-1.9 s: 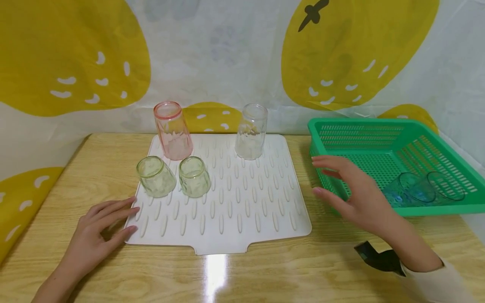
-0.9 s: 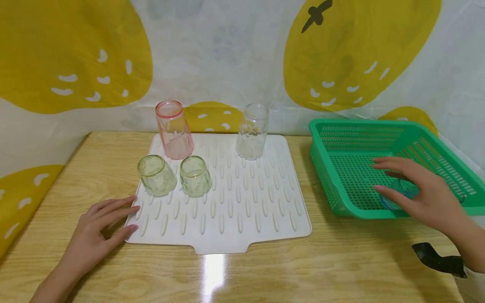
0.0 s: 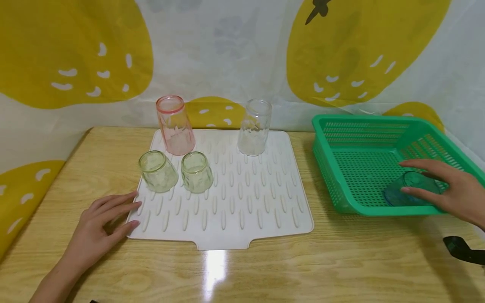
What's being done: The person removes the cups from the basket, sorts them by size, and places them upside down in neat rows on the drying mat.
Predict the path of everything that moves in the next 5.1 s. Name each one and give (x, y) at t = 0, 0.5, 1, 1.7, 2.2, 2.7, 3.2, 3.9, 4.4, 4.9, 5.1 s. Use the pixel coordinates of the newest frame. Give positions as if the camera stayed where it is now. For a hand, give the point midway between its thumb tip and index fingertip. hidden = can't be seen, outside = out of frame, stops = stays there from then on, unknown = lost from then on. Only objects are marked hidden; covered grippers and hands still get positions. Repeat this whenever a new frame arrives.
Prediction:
small blue glass: (409, 189) (409, 189) (408, 189) (409, 189) (380, 147) (349, 143) (297, 155) (261, 173) (254, 178) stops
left hand: (142, 217) (142, 217) (141, 217) (142, 217) (138, 215) (138, 210) (221, 238) (248, 203) (254, 185) (255, 179) (257, 178)
right hand: (409, 179) (411, 181) (411, 187) (411, 186) (399, 147) (367, 146) (319, 162) (284, 182) (278, 188) (272, 189) (273, 189)

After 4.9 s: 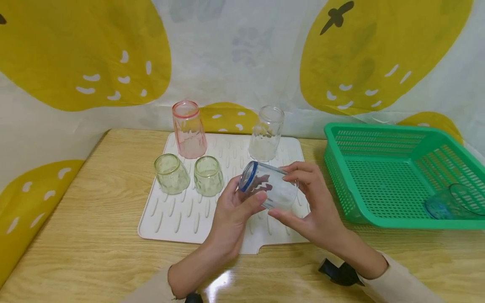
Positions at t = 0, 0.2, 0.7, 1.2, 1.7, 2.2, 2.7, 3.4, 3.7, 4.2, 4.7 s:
small blue glass: (268, 186) (269, 187) (273, 192) (270, 196) (274, 180) (276, 172) (272, 167) (256, 167) (253, 169) (250, 173) (246, 176)
left hand: (266, 184) (268, 184) (276, 190) (273, 192) (240, 208) (201, 217) (158, 210) (150, 213) stops
right hand: (284, 195) (284, 195) (284, 194) (277, 200) (284, 188) (287, 178) (282, 172) (266, 168) (261, 171) (259, 175) (256, 179)

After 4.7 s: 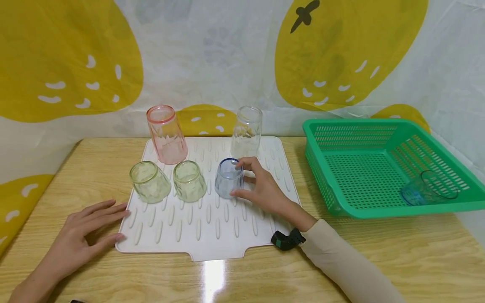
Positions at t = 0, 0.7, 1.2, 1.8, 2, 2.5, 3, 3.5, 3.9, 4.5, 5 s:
right hand: (239, 181) (239, 179) (239, 179) (239, 177) (239, 176) (242, 169) (264, 157) (306, 153) (347, 150) (399, 147) (430, 159)

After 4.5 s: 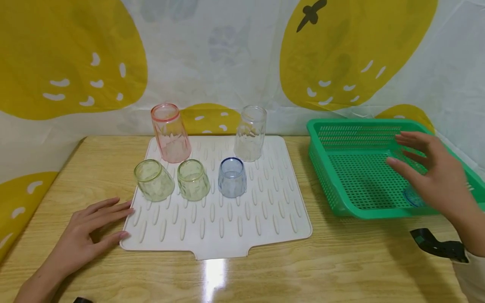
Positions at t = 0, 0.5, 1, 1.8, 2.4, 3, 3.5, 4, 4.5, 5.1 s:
small blue glass: (417, 196) (417, 196) (417, 196) (417, 196) (430, 187) (427, 187) (422, 176) (414, 164) hidden (395, 160)
left hand: (132, 226) (132, 225) (132, 225) (132, 226) (132, 226) (132, 225) (132, 226) (132, 226) (124, 218) (138, 236)
right hand: (404, 148) (435, 159) (436, 170) (436, 171) (429, 179) (427, 184) (433, 169) (429, 159) (422, 157) (405, 163)

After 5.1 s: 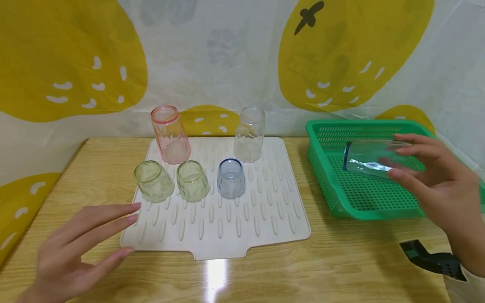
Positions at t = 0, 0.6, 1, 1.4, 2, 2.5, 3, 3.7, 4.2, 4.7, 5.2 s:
small blue glass: (373, 159) (338, 168) (313, 177) (288, 185) (257, 198) (243, 209) (248, 213) (239, 221) (238, 231) (247, 214) (266, 192)
left hand: (136, 236) (181, 234) (196, 223) (206, 216) (223, 210) (234, 216) (240, 222) (238, 224) (246, 231) (220, 220) (153, 223)
right hand: (402, 164) (364, 172) (339, 183) (313, 192) (279, 205) (264, 215) (270, 219) (253, 237) (242, 249) (256, 230) (279, 202)

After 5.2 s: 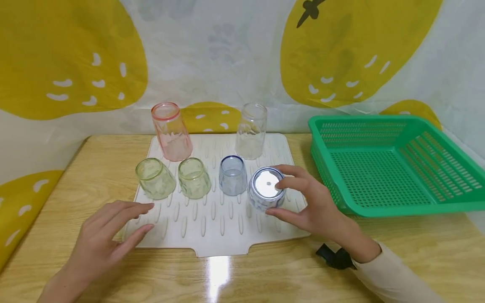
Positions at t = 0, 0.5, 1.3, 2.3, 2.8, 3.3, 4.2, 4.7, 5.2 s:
small blue glass: (267, 189) (276, 170) (268, 169) (272, 171) stops
left hand: (155, 220) (133, 207) (147, 214) stops
right hand: (280, 199) (288, 177) (279, 171) stops

